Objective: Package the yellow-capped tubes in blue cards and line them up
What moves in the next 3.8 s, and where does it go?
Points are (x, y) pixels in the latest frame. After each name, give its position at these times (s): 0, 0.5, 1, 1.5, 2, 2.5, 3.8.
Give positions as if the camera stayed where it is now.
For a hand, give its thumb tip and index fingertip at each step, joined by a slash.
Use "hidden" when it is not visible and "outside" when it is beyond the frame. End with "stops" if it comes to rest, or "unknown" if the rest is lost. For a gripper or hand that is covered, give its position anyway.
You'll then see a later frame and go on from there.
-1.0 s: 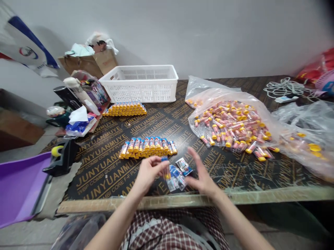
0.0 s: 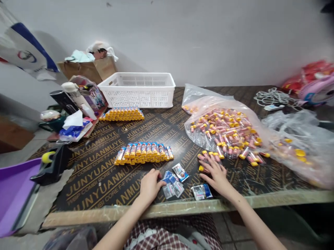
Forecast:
yellow-capped pink tube: (205, 169) (205, 171) (205, 173) (185, 178) (181, 181) (173, 187) (149, 147)
blue printed card sleeve: hidden (167, 179) (167, 178) (165, 177) (163, 174) (163, 174) (149, 142)
yellow-capped pink tube: (202, 159) (191, 164) stops
left hand: (165, 183)/(161, 181) (162, 180)/(161, 180) (162, 180)/(164, 180) (164, 178)/(160, 176) (160, 169)/(160, 172) (167, 174)/(163, 169) (155, 144)/(149, 139)
right hand: (202, 173)/(200, 163) (204, 172)/(199, 165) (206, 175)/(204, 168) (190, 185)/(187, 178) (187, 192)/(185, 183) (182, 195)/(175, 186) (179, 148)/(179, 142)

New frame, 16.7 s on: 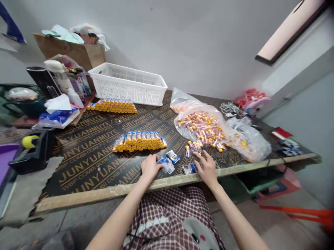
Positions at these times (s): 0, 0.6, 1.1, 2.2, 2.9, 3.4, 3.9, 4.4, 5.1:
yellow-capped pink tube: (187, 150) (188, 143) (192, 159) (174, 162) (177, 167) (176, 165) (157, 130) (162, 133) (169, 137)
blue printed card sleeve: (163, 162) (161, 159) (167, 151) (168, 152) (176, 160) (175, 158) (156, 126) (161, 130) (168, 135)
left hand: (163, 165)/(159, 162) (161, 162)/(159, 153) (167, 151)/(164, 151) (174, 153)/(170, 152) (179, 159)/(178, 162) (179, 158)/(178, 162) (159, 127)/(152, 125) (169, 136)/(168, 135) (164, 164)/(162, 164)
right hand: (197, 161)/(197, 155) (185, 144)/(187, 140) (194, 161)/(195, 157) (181, 166)/(178, 157) (180, 174)/(177, 150) (179, 174)/(178, 150) (173, 134)/(169, 132) (179, 134)/(172, 135) (197, 153)/(196, 152)

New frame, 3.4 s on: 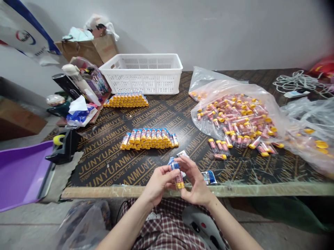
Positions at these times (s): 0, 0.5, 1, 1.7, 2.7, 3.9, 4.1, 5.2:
yellow-capped pink tube: (178, 178) (157, 130) (165, 134) (175, 139) stops
blue printed card sleeve: (176, 171) (156, 125) (164, 130) (175, 136) stops
yellow-capped pink tube: (220, 157) (220, 157) (220, 157) (221, 156) (194, 161) (178, 168) (178, 173) (181, 174)
blue printed card sleeve: hidden hidden hidden (175, 163) (175, 161) (167, 157) (175, 162) (180, 166)
left hand: (182, 172)/(183, 174) (161, 126)/(154, 123) (180, 134)/(180, 132) (172, 167)/(170, 168) (170, 164)/(169, 165) (171, 155)/(168, 156) (181, 166)/(178, 159) (179, 164)/(179, 166)
right hand: (183, 190)/(182, 159) (183, 133)/(181, 129) (193, 133)/(185, 132) (220, 157)/(218, 156) (197, 166)/(197, 160) (187, 178)/(181, 170) (185, 177)/(188, 159) (186, 181)/(185, 153)

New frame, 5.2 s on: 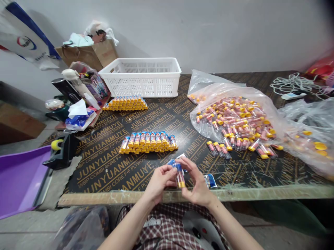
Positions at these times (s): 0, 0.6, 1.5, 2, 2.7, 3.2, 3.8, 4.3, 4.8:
yellow-capped pink tube: (180, 178) (175, 140) (173, 140) (173, 140) (173, 140) (173, 140) (173, 140) hidden hidden
blue printed card sleeve: (178, 170) (174, 137) (172, 137) (172, 137) (172, 137) (172, 137) (172, 137) hidden hidden
yellow-capped pink tube: (212, 148) (212, 148) (193, 162) (183, 171) (181, 181) (181, 181) (183, 151) (171, 139) (171, 139)
blue printed card sleeve: hidden (171, 164) (170, 159) (169, 160) (178, 171) (178, 173) (182, 146) (170, 136) (170, 136)
left hand: (177, 167)/(178, 169) (167, 168)/(167, 169) (168, 157)/(165, 157) (162, 155)/(162, 157) (183, 172)/(184, 171) (183, 173)/(183, 173) (175, 164)/(172, 161) (168, 167)/(167, 167) (168, 165)/(171, 164)
right hand: (185, 185)/(184, 156) (174, 147)/(169, 129) (197, 168)/(197, 161) (190, 183)/(187, 174) (187, 188)/(185, 162) (187, 192)/(184, 162) (184, 160)/(187, 136) (171, 145)/(167, 125) (212, 147)/(213, 142)

